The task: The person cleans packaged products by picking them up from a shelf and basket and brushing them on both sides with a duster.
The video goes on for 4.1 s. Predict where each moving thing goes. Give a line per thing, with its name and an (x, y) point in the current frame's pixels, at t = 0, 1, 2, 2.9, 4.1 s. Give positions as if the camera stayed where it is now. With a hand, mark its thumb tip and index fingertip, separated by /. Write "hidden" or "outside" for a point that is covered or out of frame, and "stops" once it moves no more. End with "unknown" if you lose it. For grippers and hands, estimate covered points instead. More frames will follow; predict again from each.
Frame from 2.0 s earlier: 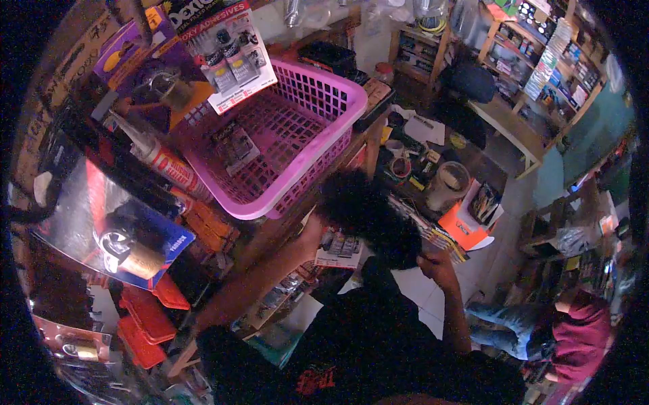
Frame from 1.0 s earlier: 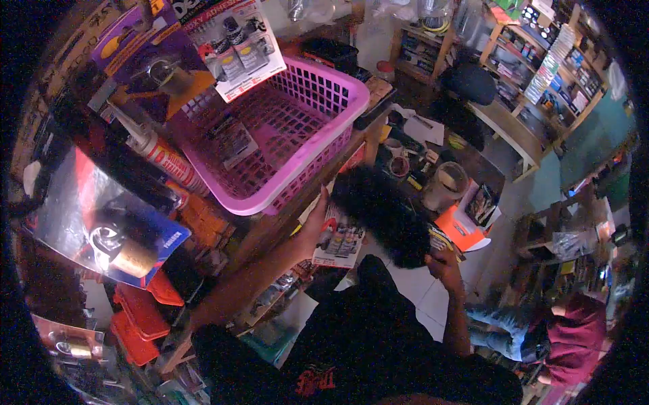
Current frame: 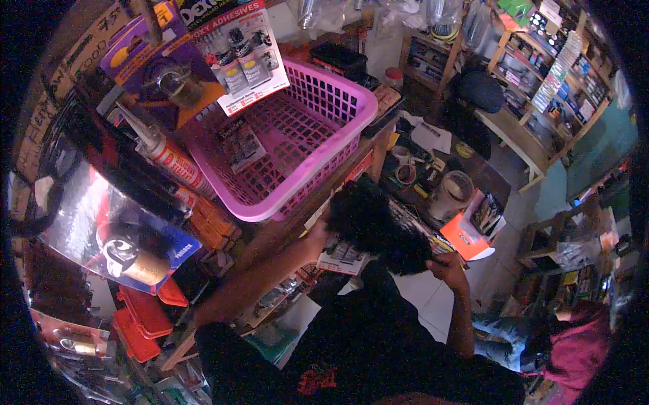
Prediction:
black feather duster: (377, 226) (382, 227) (375, 249) (358, 266) (377, 261)
Dextone epoxy adhesive pack: (343, 251) (342, 257) (341, 216) (343, 212) (347, 210)
left hand: (329, 188)/(362, 205) (328, 192)/(353, 209) (310, 197)/(346, 187) (316, 191)/(359, 195) (321, 191)/(367, 199)
right hand: (429, 261)/(439, 270) (422, 266)/(430, 275) (403, 293)/(411, 304) (410, 289)/(414, 296) (429, 293)/(437, 300)

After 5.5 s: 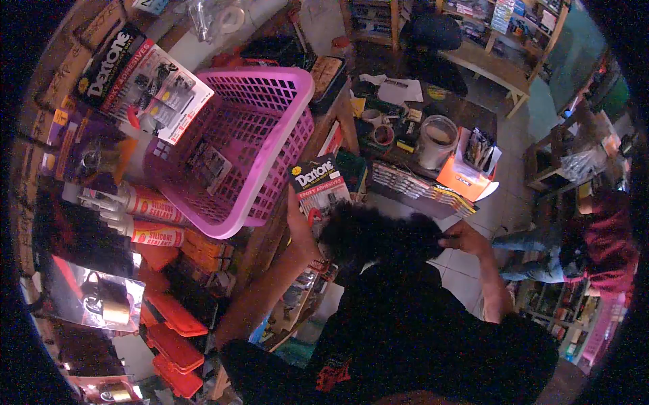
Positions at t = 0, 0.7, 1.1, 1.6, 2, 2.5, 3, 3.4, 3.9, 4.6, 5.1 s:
black feather duster: (377, 235) (382, 182) (367, 192) (374, 194) (380, 180) (380, 180) (370, 187) (363, 206) (371, 208) (354, 232) (342, 267)
Dextone epoxy adhesive pack: (320, 194) (336, 212) (341, 229) (343, 229) (339, 217) (342, 221) (344, 230) (341, 244) (338, 248) (358, 295) (366, 325)
left hand: (291, 183)/(330, 176) (312, 185)/(342, 188) (307, 186)/(338, 187) (311, 187)/(343, 190) (319, 192)/(338, 188) (319, 191)/(353, 200) (317, 195)/(348, 200) (311, 193)/(341, 196) (310, 195)/(341, 190) (302, 284)/(332, 255) (312, 344)/(320, 312)
right hand: (441, 242)/(448, 247) (433, 218)/(446, 226) (427, 215)/(435, 219) (433, 221)/(440, 229) (433, 214)/(448, 224) (431, 213)/(445, 223) (424, 215)/(430, 223) (423, 225)/(434, 232) (434, 219)/(449, 222) (404, 196)/(407, 186) (381, 210)/(381, 198)

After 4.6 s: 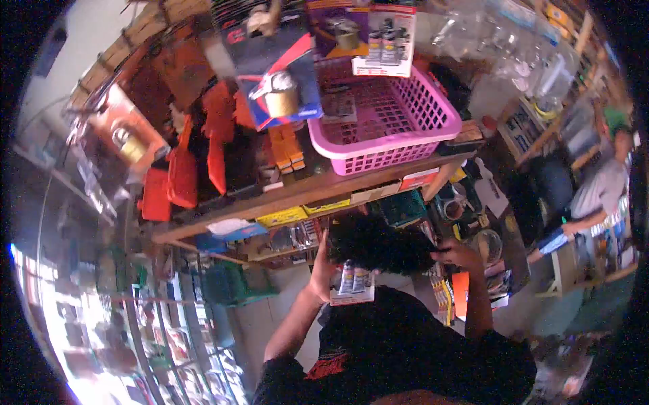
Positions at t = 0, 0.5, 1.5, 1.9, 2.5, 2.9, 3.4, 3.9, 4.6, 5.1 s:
black feather duster: (379, 244) (353, 254) (318, 264) (306, 251) (322, 266) (323, 265) (313, 267) (298, 264) (313, 250) (316, 251)
Dextone epoxy adhesive pack: (352, 277) (331, 303) (334, 302) (334, 290) (250, 263) (257, 253) (258, 242) (260, 226) (262, 257) (272, 261)
left hand: (329, 234)/(365, 237) (287, 277)/(312, 264) (296, 278)/(322, 272) (307, 264)/(321, 258) (226, 275)/(238, 244) (228, 275)/(235, 236) (261, 270)/(273, 239) (263, 269)/(273, 242) (257, 264)/(265, 236) (255, 265)/(274, 237)
right hand: (433, 256)/(439, 253) (416, 245)/(422, 240) (386, 256)/(391, 253) (370, 253)/(374, 254) (378, 282)/(391, 287) (385, 276)/(393, 277) (373, 274)/(384, 280) (365, 271)/(379, 277) (373, 273)/(384, 278) (379, 270)/(393, 275)

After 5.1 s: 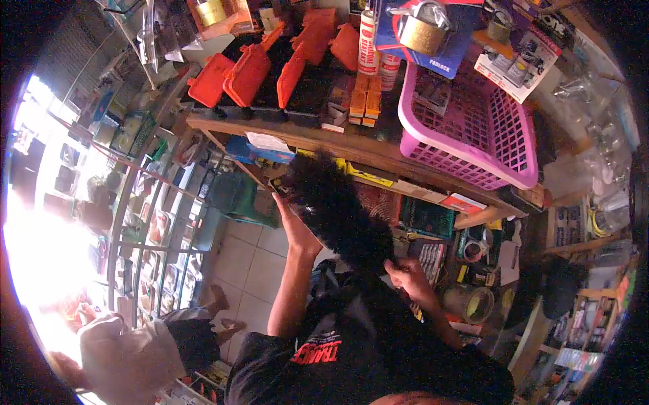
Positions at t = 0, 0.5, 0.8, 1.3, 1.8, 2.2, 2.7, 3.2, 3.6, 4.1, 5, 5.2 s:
black feather duster: (340, 213) (343, 210) (346, 213) (356, 216) (356, 240) (407, 247) (419, 254) (438, 270) (430, 281) (449, 277) (435, 256) (428, 267)
Dextone epoxy adhesive pack: (294, 197) (289, 205) (282, 202) (295, 189) (326, 170) (375, 175) (421, 196) (468, 220) (479, 241) (477, 242) (465, 237) (468, 240)
left hand: (276, 192)/(309, 176) (279, 199)/(299, 186) (272, 204)/(289, 191) (268, 196)/(299, 172) (295, 194)/(302, 166) (351, 203)/(377, 171) (405, 215)/(432, 194) (447, 239)/(472, 223) (454, 254)/(482, 239) (459, 265)/(481, 243) (444, 250)/(479, 234) (437, 256)/(475, 244)
right hand: (386, 266)/(395, 278) (395, 263)/(402, 276) (395, 266)/(401, 278) (399, 268)/(399, 271) (409, 287)/(408, 286) (428, 308)/(419, 306) (432, 312)/(425, 316) (446, 324)/(436, 323) (443, 332)/(433, 333) (450, 333)/(440, 342) (445, 313)/(435, 324) (453, 318)/(444, 324)

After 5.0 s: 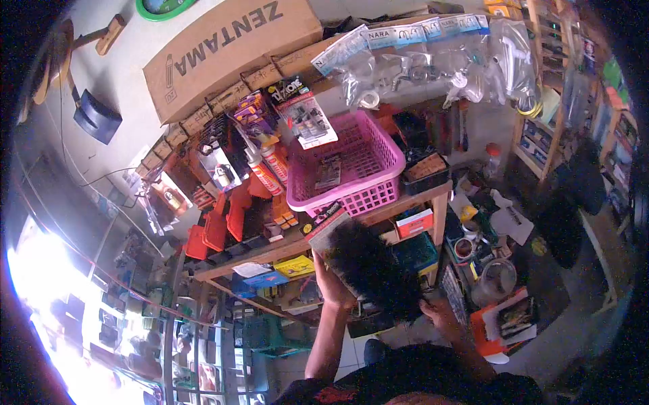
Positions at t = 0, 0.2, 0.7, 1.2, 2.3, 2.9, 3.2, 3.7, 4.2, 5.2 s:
black feather duster: (373, 268) (372, 278) (368, 269) (402, 263) (419, 242) (430, 233) (426, 238) (445, 226) (396, 303) (396, 304)
Dextone epoxy adhesive pack: (329, 235) (330, 235) (316, 241) (347, 259) (386, 278) (382, 272) (378, 273) (361, 282) (330, 257) (335, 266)
left hand: (316, 249)/(344, 228) (313, 254)/(343, 234) (303, 259)/(328, 236) (315, 254)/(354, 239) (372, 261)/(403, 266) (365, 253)/(398, 256) (360, 255)/(394, 259) (344, 255)/(362, 259) (323, 251)/(315, 246) (315, 264)/(308, 257)
right hand: (420, 301)/(426, 316) (428, 299)/(432, 311) (422, 298)/(426, 311) (448, 293)/(452, 301) (470, 275)/(479, 277) (480, 271)/(489, 274) (478, 273)/(485, 270) (486, 282)/(487, 281) (440, 341)/(443, 337) (430, 335)/(438, 337)

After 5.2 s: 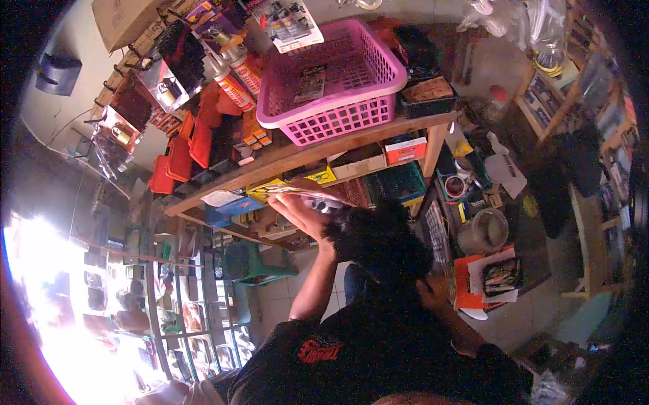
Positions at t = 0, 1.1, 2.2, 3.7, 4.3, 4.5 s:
black feather duster: (380, 243) (381, 241) (383, 240) (395, 247) stops
Dextone epoxy adhesive pack: (312, 198) (303, 186) (308, 200) (329, 218) (364, 211) (361, 208)
left hand: (288, 196)/(281, 186) (279, 180)/(272, 172) (294, 188)/(283, 186) (326, 235)/(322, 215) (324, 241)/(335, 211) (317, 240)/(329, 206)
right hand: (416, 284)/(423, 286) (426, 281)/(431, 279) (426, 276)/(433, 281) (444, 277)/(453, 275) (438, 276)/(446, 277) (437, 278)/(444, 281)

